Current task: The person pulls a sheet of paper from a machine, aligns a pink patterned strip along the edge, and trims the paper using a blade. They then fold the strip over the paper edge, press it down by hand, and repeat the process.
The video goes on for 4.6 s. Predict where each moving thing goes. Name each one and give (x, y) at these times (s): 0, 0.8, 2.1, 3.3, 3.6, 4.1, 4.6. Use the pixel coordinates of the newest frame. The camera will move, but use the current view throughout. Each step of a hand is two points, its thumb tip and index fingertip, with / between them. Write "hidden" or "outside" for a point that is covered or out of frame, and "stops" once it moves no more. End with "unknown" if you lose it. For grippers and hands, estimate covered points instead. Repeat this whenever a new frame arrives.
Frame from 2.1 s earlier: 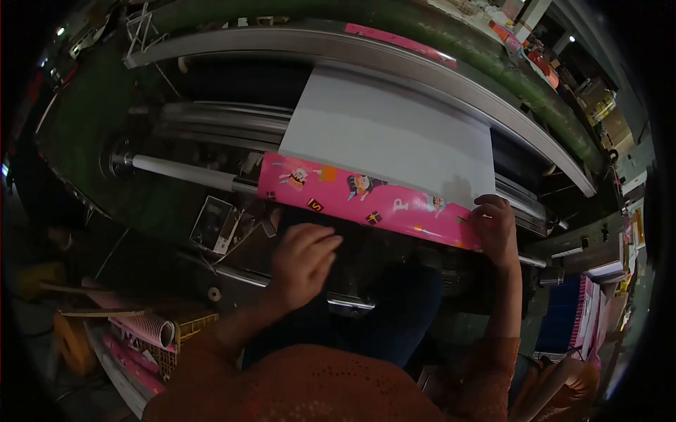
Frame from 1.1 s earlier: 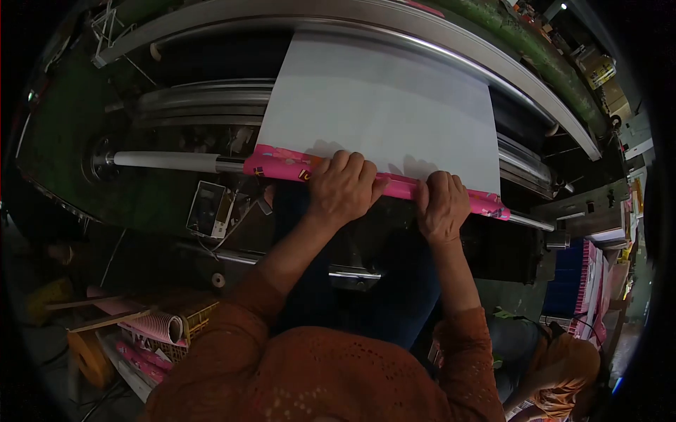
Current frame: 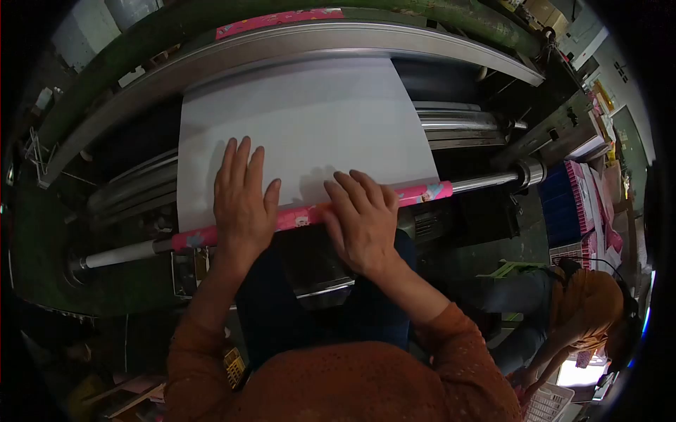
small metal blade: hidden outside hidden (172, 188) (175, 188) (377, 143) (464, 198)
pink patterned paper roll: (312, 215) (303, 216) (303, 216) (217, 239) (240, 230) (317, 212) (480, 188)
left hand: (272, 184)/(258, 152) outside (293, 272)/(284, 262) (234, 247)/(212, 221) (243, 244)/(221, 230) (230, 243)/(219, 226) (396, 198)/(395, 193)
right hand: (333, 199)/(335, 168) (372, 53)/(381, 53) (360, 271)/(359, 267) (191, 180)/(192, 175) (192, 182)/(191, 177) (386, 146)/(386, 141) (465, 211)/(472, 207)

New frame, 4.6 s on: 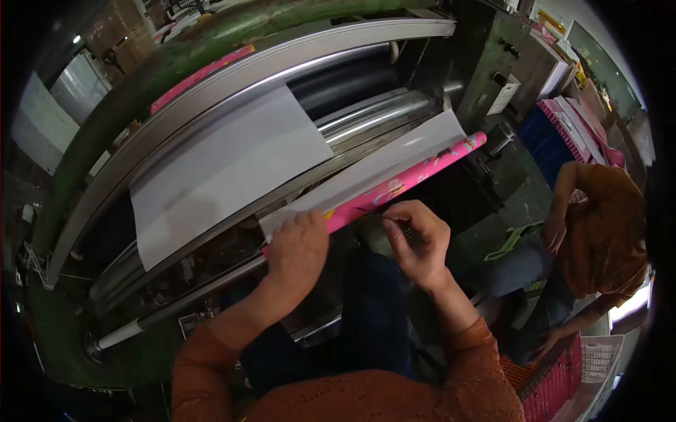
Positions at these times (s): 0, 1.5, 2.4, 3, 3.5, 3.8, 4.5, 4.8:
small metal blade: (370, 212) hidden (160, 51) stops
white-backed paper sheet: (227, 174) (231, 186) (213, 209) (213, 193) (215, 195) (218, 197) (221, 195) (220, 187)
pink patterned paper roll: (380, 194) (542, 320) hidden hidden hidden hidden hidden hidden
pink patterned paper roll: hidden hidden hidden (257, 251) (262, 256) (262, 265) stops
left hand: (317, 230)/(312, 226) (171, 294)/(175, 287) (156, 335)/(164, 330) (229, 285)/(208, 270) (221, 272)/(210, 279) (210, 268)/(202, 273) (185, 249)/(164, 230) (215, 247)/(190, 227)
right hand: (384, 223)/(389, 217) (336, 212)/(329, 212) (320, 260)/(313, 251) (259, 252)/(257, 238) (247, 248)/(254, 247) (247, 243)/(256, 243) (247, 270)/(240, 237) (235, 210)/(232, 176)

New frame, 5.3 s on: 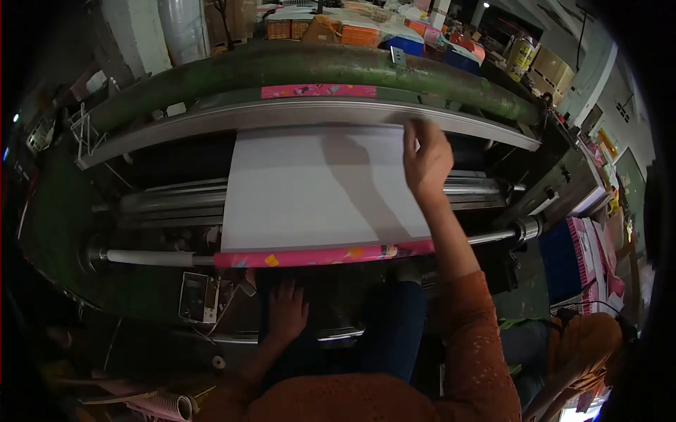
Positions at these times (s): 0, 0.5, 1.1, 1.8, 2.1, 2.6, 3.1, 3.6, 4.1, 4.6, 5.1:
small metal blade: (398, 57) (325, 176) hidden hidden (286, 253) (227, 212) (328, 231) (443, 249) (522, 259) (432, 80) (402, 62)
pink patterned paper roll: (338, 254) (338, 254) (338, 254) (338, 254) (338, 254) (307, 257) (341, 253) (442, 244) (541, 228) (545, 371) (545, 371)
left hand: (305, 304)/(297, 288) (307, 303)/(302, 291) (320, 301)/(316, 292) (317, 307)/(311, 301) (322, 302)/(318, 297) (289, 273)/(275, 252) (287, 272)/(278, 254) (374, 260)/(375, 248) (514, 235)/(515, 226) (336, 271)/(332, 265) (242, 241)/(238, 232)
right hand: (406, 127)/(414, 124) (343, 187)/(342, 190) (377, 313)/(378, 309) (374, 313)/(375, 310) (308, 257)/(309, 254) (242, 212)/(242, 209) (353, 210)/(359, 207) (438, 251)/(444, 245) (520, 268)/(520, 268) (437, 86)/(433, 91) (396, 247)/(391, 246)

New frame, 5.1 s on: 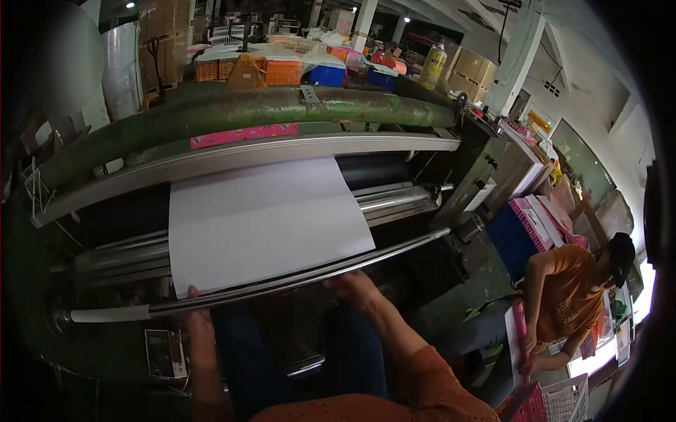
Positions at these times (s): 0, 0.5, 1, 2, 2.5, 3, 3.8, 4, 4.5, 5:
small metal blade: (309, 96) (309, 96) (309, 96) (309, 96) (309, 96) (309, 96) (309, 96) (309, 93) (271, 325) hidden
pink patterned paper roll: hidden hidden hidden (284, 284) (281, 299) (283, 293) (282, 284) stops
left hand: (190, 289)/(186, 280) (196, 317)/(205, 320) (181, 323)/(192, 324) (271, 281)/(256, 283) (261, 266)/(253, 263) (262, 258)/(250, 236) (276, 344)/(270, 330) (262, 343)/(252, 333) (270, 329)/(275, 324) (269, 334)/(263, 328)
right hand: (335, 269)/(330, 270) (372, 269)/(374, 276) (362, 271)/(362, 267) (290, 272)/(302, 270) (286, 256)/(292, 251) (302, 280)/(306, 252) (320, 160)/(326, 154) (309, 96)/(319, 110) (286, 330)/(285, 329) (336, 330)/(336, 325)

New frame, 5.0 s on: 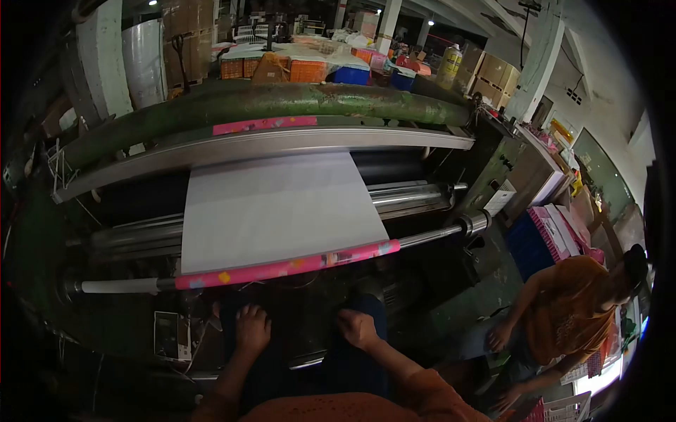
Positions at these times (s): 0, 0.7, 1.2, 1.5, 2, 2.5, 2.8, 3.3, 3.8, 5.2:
small metal blade: hidden hidden (183, 236) (184, 241) (315, 224) (393, 236) (463, 253) (374, 139) (323, 89) (323, 89)
pink patterned paper roll: (290, 267) (290, 267) (290, 267) (279, 279) (286, 276) (389, 245) (462, 223) (509, 274) (509, 274) hidden
left hand: (273, 319)/(267, 314) (272, 322)/(266, 319) (264, 312)/(257, 300) (237, 287)/(221, 272) (232, 293)/(225, 270) (341, 266)/(339, 257) (436, 235)/(435, 233) (329, 295)/(328, 285) (213, 260)/(217, 253) (267, 284)/(263, 265)
right hand: (339, 322)/(340, 317) (333, 324)/(335, 322) (195, 234)/(195, 233) (194, 239)/(194, 238) (321, 226)/(323, 225) (400, 246)/(402, 242) (463, 262)/(463, 262) (378, 149)/(377, 155) (310, 291)/(308, 296) (355, 237)/(355, 231)

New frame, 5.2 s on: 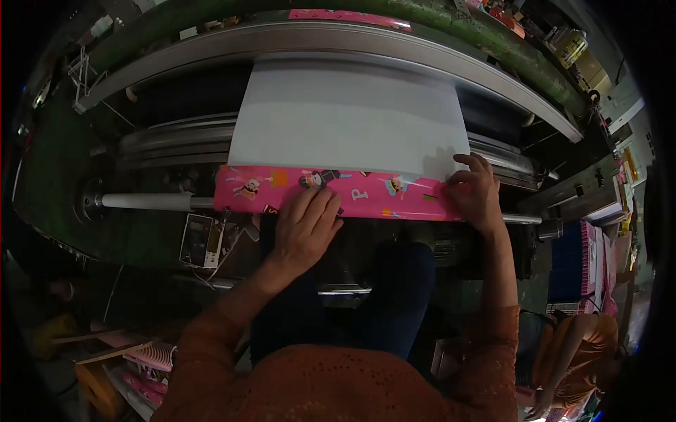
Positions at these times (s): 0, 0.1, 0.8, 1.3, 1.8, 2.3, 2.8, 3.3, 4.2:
small metal blade: (461, 6) (461, 6) (461, 6) (461, 6) (461, 6) (461, 6) (460, 7) (358, 264) hidden
white-backed paper sheet: (351, 118) (351, 121) (351, 129) (356, 131) (364, 129) (356, 132) stops
pink patterned paper roll: (349, 195) (350, 198) (356, 207) (348, 219) (357, 211) (352, 211) (356, 200) stops
left hand: (334, 222)/(337, 200) (338, 214)/(339, 194) (358, 199)/(333, 197) (343, 166)/(338, 158) (385, 199)/(379, 162) (355, 265)/(361, 247) (313, 261)/(310, 252) (343, 263)/(347, 256) (314, 253)/(309, 245)
right hand: (450, 192)/(453, 184) (442, 191)/(447, 181) (382, 195)/(394, 199) (384, 169)/(393, 170) (390, 196)/(408, 166) (395, 185)/(409, 154) (451, 11)/(450, 15) (359, 276)/(359, 274) (381, 275)/(382, 268)

